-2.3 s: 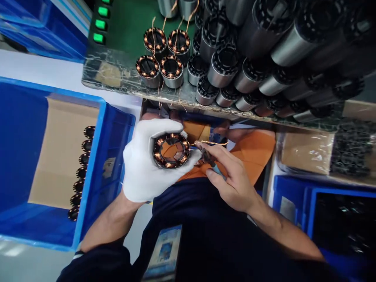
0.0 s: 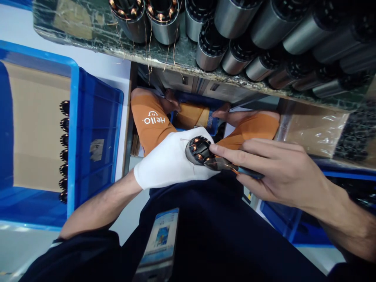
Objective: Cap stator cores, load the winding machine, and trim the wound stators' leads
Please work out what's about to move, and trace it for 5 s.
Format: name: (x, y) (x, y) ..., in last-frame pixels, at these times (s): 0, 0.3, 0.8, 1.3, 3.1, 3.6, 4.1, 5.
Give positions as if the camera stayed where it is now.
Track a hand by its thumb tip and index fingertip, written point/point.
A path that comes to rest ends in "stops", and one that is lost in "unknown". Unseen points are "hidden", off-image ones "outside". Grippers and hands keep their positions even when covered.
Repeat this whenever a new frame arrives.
diagonal cutters with teal handles: (236, 167) (232, 156) (235, 157) (232, 150) hidden (211, 145) (217, 153) (227, 152)
copper-wound stator: (200, 151) (203, 144) (214, 146) (214, 149) (34, 86) (51, 88) (65, 90) (65, 90)
copper-wound stator: (129, 17) (129, 17) (129, 17) (129, 17) (129, 17) (129, 17) (93, 29) (182, 147)
left hand: (220, 170)/(211, 153) (218, 156)/(208, 141) (221, 158)/(214, 145) (217, 155)/(213, 147) (62, 81)/(46, 85) (59, 34)/outside (84, 13)/(95, 20) (207, 157)/(201, 122)
right hand: (238, 166)/(213, 147) (236, 160)/(213, 138) (238, 159)/(218, 138) (236, 153)/(215, 135) unknown

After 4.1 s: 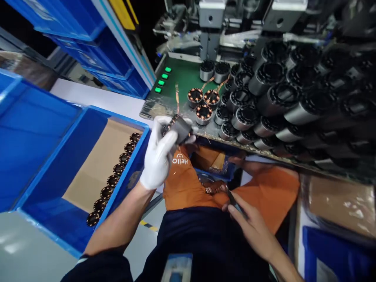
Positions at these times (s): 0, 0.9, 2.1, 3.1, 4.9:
diagonal cutters with teal handles: (234, 203) (242, 204) (255, 207) (248, 207) hidden
copper-wound stator: (179, 130) (211, 193) (220, 189) (229, 193) (148, 170)
left hand: (182, 131)/(181, 127) (227, 205)/(225, 181) (238, 214)/(234, 192) (235, 209)/(228, 196) (160, 176)/(153, 155)
right hand: (229, 205)/(222, 190) (231, 207)/(227, 181) (252, 213)/(234, 186) (253, 208)/(232, 185) unknown

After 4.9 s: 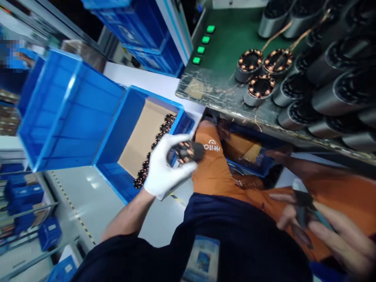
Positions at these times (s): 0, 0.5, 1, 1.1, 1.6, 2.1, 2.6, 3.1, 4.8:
diagonal cutters with teal handles: hidden hidden (265, 204) (259, 203) (282, 210) (307, 219) (288, 197) (279, 172) (313, 222)
copper-wound stator: (184, 154) (154, 113) (159, 112) (160, 112) (165, 112) stops
copper-wound stator: (259, 90) (259, 90) (259, 90) (259, 90) (264, 139) (264, 189) (258, 181) (262, 182) (279, 200)
left hand: (195, 162)/(189, 138) (161, 114)/(157, 110) (169, 101)/(165, 88) (206, 102)/(202, 81) (265, 138)/(260, 131) (285, 207)/(287, 173) (275, 187)/(272, 162) (263, 198)/(274, 171) (290, 219)/(281, 202)

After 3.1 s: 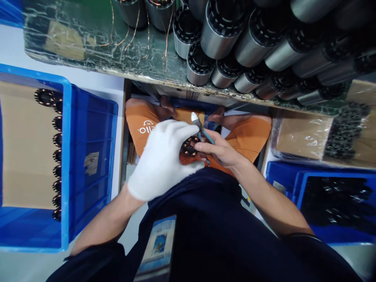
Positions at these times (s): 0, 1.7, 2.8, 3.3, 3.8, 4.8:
diagonal cutters with teal handles: (202, 132) (226, 162) (214, 157) (216, 150) (218, 145) (214, 153)
copper-wound stator: (190, 146) (205, 156) (202, 178) outside (3, 116) (45, 115)
copper-wound stator: (132, 11) (132, 11) (132, 11) (132, 11) (132, 11) (163, 143)
left hand: (195, 161)/(193, 133) (215, 167)/(207, 157) (206, 185)/(205, 160) (30, 119)/outside (36, 79)/(0, 50) (193, 147)/(170, 114)
right hand: (193, 146)/(191, 139) (232, 164)/(210, 146) (211, 178)/(206, 170) unknown

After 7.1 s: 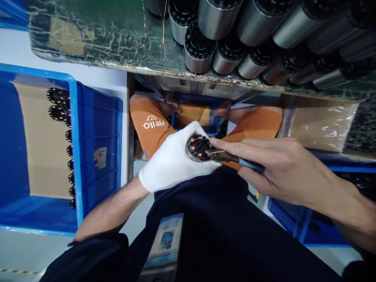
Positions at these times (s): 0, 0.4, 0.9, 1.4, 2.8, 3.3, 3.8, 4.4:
diagonal cutters with teal handles: (231, 158) (227, 158) (230, 146) (229, 142) (213, 156) (202, 164) (219, 164) (209, 152)
copper-wound stator: (199, 147) (206, 148) (206, 145) (204, 151) (44, 136) (56, 129) stops
copper-wound stator: (157, 6) (157, 6) (157, 6) (157, 6) (157, 6) (157, 6) (160, 61) (165, 148)
left hand: (219, 164)/(205, 146) (213, 159)/(205, 145) (213, 153)/(205, 143) (224, 153)/(216, 159) (59, 134)/(52, 129) (138, 12)/outside unknown
right hand: (239, 162)/(212, 140) (233, 159)/(209, 137) (233, 152)/(211, 128) (215, 163)/(206, 134) (207, 164)/(207, 164) (204, 178)/(193, 159) (214, 170)/(201, 153) (206, 162)/(188, 130)

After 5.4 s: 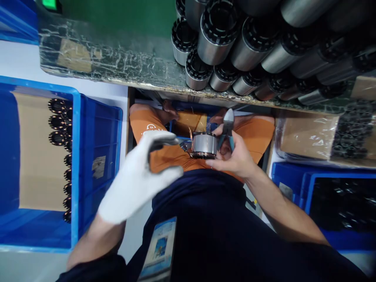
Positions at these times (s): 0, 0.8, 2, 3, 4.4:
diagonal cutters with teal handles: (227, 131) (233, 169) (213, 150) (227, 157) (193, 152)
copper-wound stator: (204, 146) (198, 154) (200, 145) (206, 151) (36, 165)
left hand: (182, 173)/(182, 140) (218, 171)/(209, 158) (206, 153)/(199, 147) (215, 159)/(205, 151) (60, 161)/(52, 160)
right hand: (202, 165)/(208, 140) (240, 166)/(214, 148) (217, 153)/(201, 137) (233, 159)/(210, 134) (192, 164)/(188, 138)

